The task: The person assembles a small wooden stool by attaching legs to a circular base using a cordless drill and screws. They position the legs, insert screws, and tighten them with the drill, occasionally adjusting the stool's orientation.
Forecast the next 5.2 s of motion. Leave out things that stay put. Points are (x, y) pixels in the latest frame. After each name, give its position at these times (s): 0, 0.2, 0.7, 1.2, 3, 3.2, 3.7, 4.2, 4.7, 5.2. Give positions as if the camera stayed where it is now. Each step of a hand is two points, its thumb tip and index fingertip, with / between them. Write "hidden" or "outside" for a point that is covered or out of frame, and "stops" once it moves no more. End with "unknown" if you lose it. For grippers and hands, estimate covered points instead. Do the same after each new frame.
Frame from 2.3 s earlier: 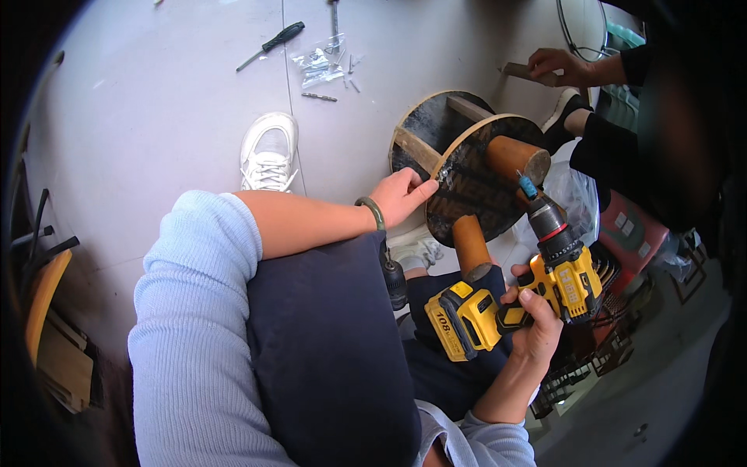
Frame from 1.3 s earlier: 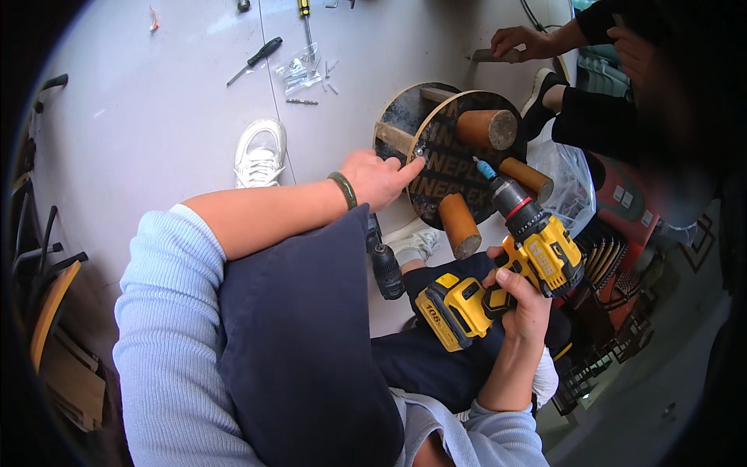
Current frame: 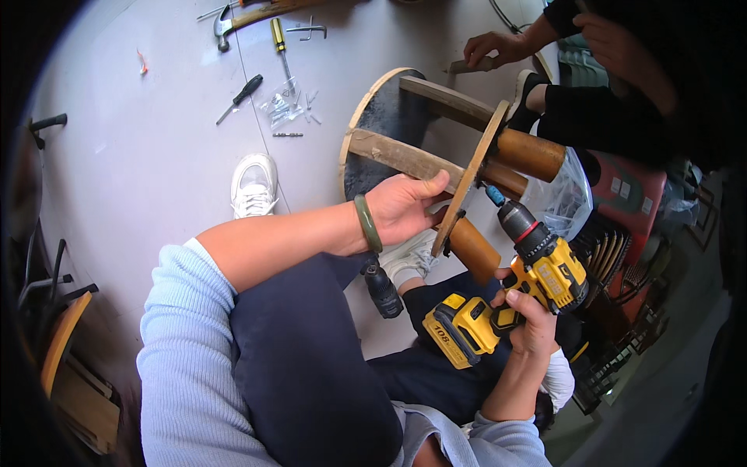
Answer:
small round wooden stool: (441, 158) (436, 159) (433, 165) (421, 137) (377, 157) (381, 160) (378, 160) (376, 160) (382, 159) (381, 157)
yellow cordless drill: (525, 292) (526, 296) (524, 295) (535, 299) (486, 246) (465, 216) (462, 237) stops
left hand: (440, 168)/(458, 175) (454, 179)/(466, 183) (454, 204)/(456, 200) (411, 188)/(418, 176) (384, 170)/(406, 159) (384, 181)/(405, 168) (387, 177)/(408, 164) (394, 187)/(430, 154) (407, 177)/(444, 170) (414, 171)/(446, 169)
right hand: (510, 295)/(517, 260) (513, 296)/(520, 263) (510, 296)/(518, 266) (507, 300)/(516, 276) (472, 225)/(476, 221) (448, 199)/(452, 202) (408, 231)/(427, 234) (388, 208)/(430, 171) (390, 208)/(430, 177) (390, 205)/(433, 172)

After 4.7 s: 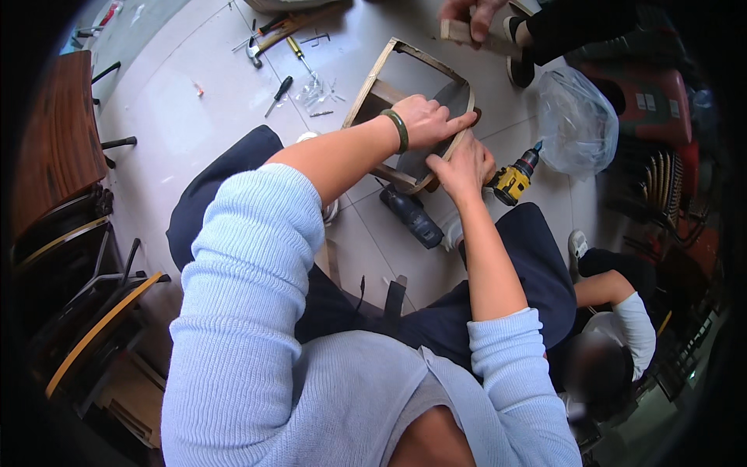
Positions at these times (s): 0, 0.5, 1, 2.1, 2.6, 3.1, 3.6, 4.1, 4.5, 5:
left hand: (440, 127)/(473, 115) (445, 120)/(473, 112) (445, 120)/(467, 105) (378, 91)/(397, 87) (362, 73)/(402, 79) (354, 68)/(399, 78) (355, 66)/(393, 74) (385, 72)/(412, 79) (414, 66)/(419, 86) (415, 70)/(419, 90)
right hand: (433, 160)/(464, 126) (432, 156)/(465, 120) (432, 157)/(464, 119) (440, 162)/(473, 134) (431, 159)/(466, 134) (422, 154)/(459, 132) (420, 156)/(461, 128) (423, 148)/(461, 125) (424, 146)/(460, 127) (446, 124)/(444, 124)

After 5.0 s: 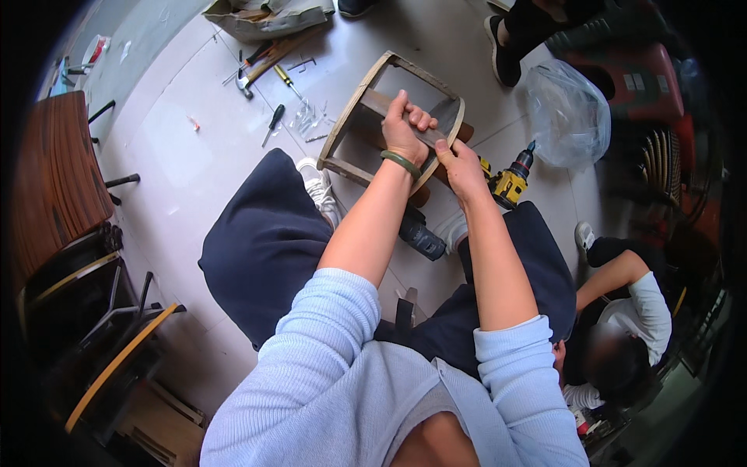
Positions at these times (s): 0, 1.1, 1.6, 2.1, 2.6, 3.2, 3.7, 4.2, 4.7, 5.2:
small round wooden stool: (397, 124) (403, 119) (411, 132) (417, 139) (427, 142) (414, 136) (404, 128) (410, 131) (456, 138) (472, 129)
left hand: (399, 89)/(406, 109) (413, 91)/(420, 107) (379, 90)/(388, 96) (364, 93)/(375, 97) (366, 91)/(378, 97) (387, 95)/(393, 108) (392, 93)/(395, 111) (393, 87)/(393, 108) (389, 79)/(383, 99) (378, 82)/(377, 106)
right hand: (437, 139)/(436, 138) (452, 130)/(434, 137) (482, 156)/(485, 142) (479, 156)/(479, 146) (456, 144)/(450, 137) (419, 147)/(433, 147) (417, 150)/(432, 151) (433, 146)/(458, 132) (484, 145)/(474, 143) (484, 143)/(480, 142)

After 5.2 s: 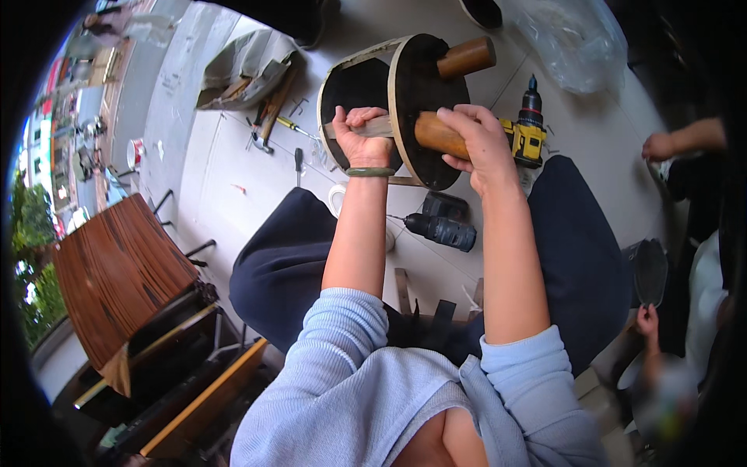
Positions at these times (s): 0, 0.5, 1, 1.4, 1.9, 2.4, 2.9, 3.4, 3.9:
small round wooden stool: (400, 111) (361, 106) (391, 106) (394, 108) (395, 108) (400, 111) (400, 111) (400, 111) (393, 107)
left hand: (334, 105)/(344, 125) (342, 128)/(354, 129) (410, 130)/(412, 120) (407, 144)/(416, 125) (397, 135)/(409, 128) (335, 157)/(337, 157) (262, 139)/(258, 150) (418, 169)/(418, 146) (422, 149)/(430, 142)
right hand: (444, 112)/(452, 110) (380, 129)/(381, 101) (410, 158)/(396, 136) (415, 157)/(399, 132) (418, 157)/(405, 128) (443, 225)/(458, 193) (437, 183)/(451, 168) (451, 179)/(467, 153) (423, 161)/(430, 147)

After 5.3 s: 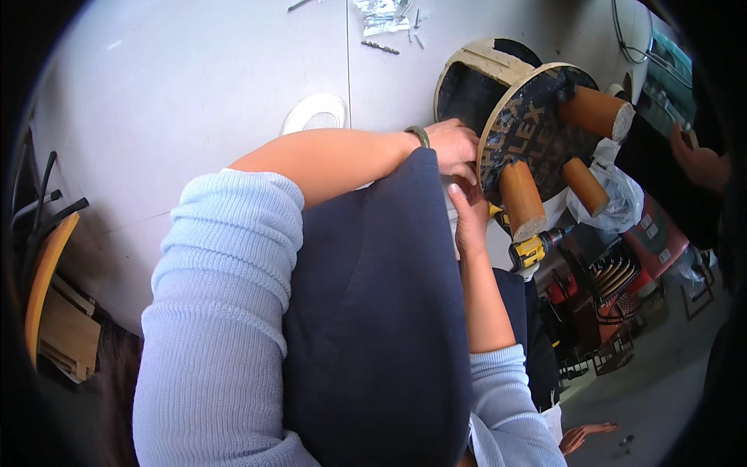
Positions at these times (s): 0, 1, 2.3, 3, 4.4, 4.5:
small round wooden stool: (525, 131) (527, 130) (531, 107) stops
black cordless drill: (418, 227) (418, 227) (418, 227) (426, 247) (495, 269) (495, 268)
left hand: (470, 181)/(473, 168) (472, 170)/(479, 161) (379, 89)/(384, 78) (433, 265)/(422, 237) (478, 129)/(494, 136) (477, 129)/(493, 136)
right hand: (451, 185)/(459, 166) (493, 181)/(483, 169) (481, 235)/(486, 228) (431, 265)/(456, 243) (488, 264)/(506, 246) (488, 264)/(505, 246)

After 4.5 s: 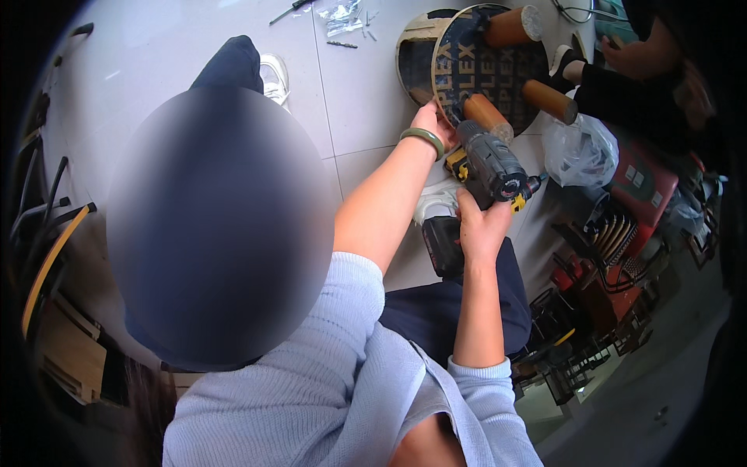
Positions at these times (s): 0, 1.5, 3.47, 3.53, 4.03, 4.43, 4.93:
small round wooden stool: (479, 70) (479, 69) (480, 76) (479, 77) (487, 84) stops
black cordless drill: (473, 198) (497, 193) (392, 182) (392, 181) (397, 162) (397, 168) (406, 164)
left hand: (437, 96)/(452, 99) (442, 93)/(459, 87) (439, 60)/(423, 59) (440, 61)/(422, 61) (450, 79)/(435, 88) (447, 77)/(433, 79) (451, 81)/(437, 81)
right hand: (463, 191)/(477, 176) (476, 182)/(485, 171) (413, 177)/(408, 166) (415, 177)/(411, 166) (423, 160)/(419, 146) (422, 165)/(421, 151) (430, 163)/(429, 150)

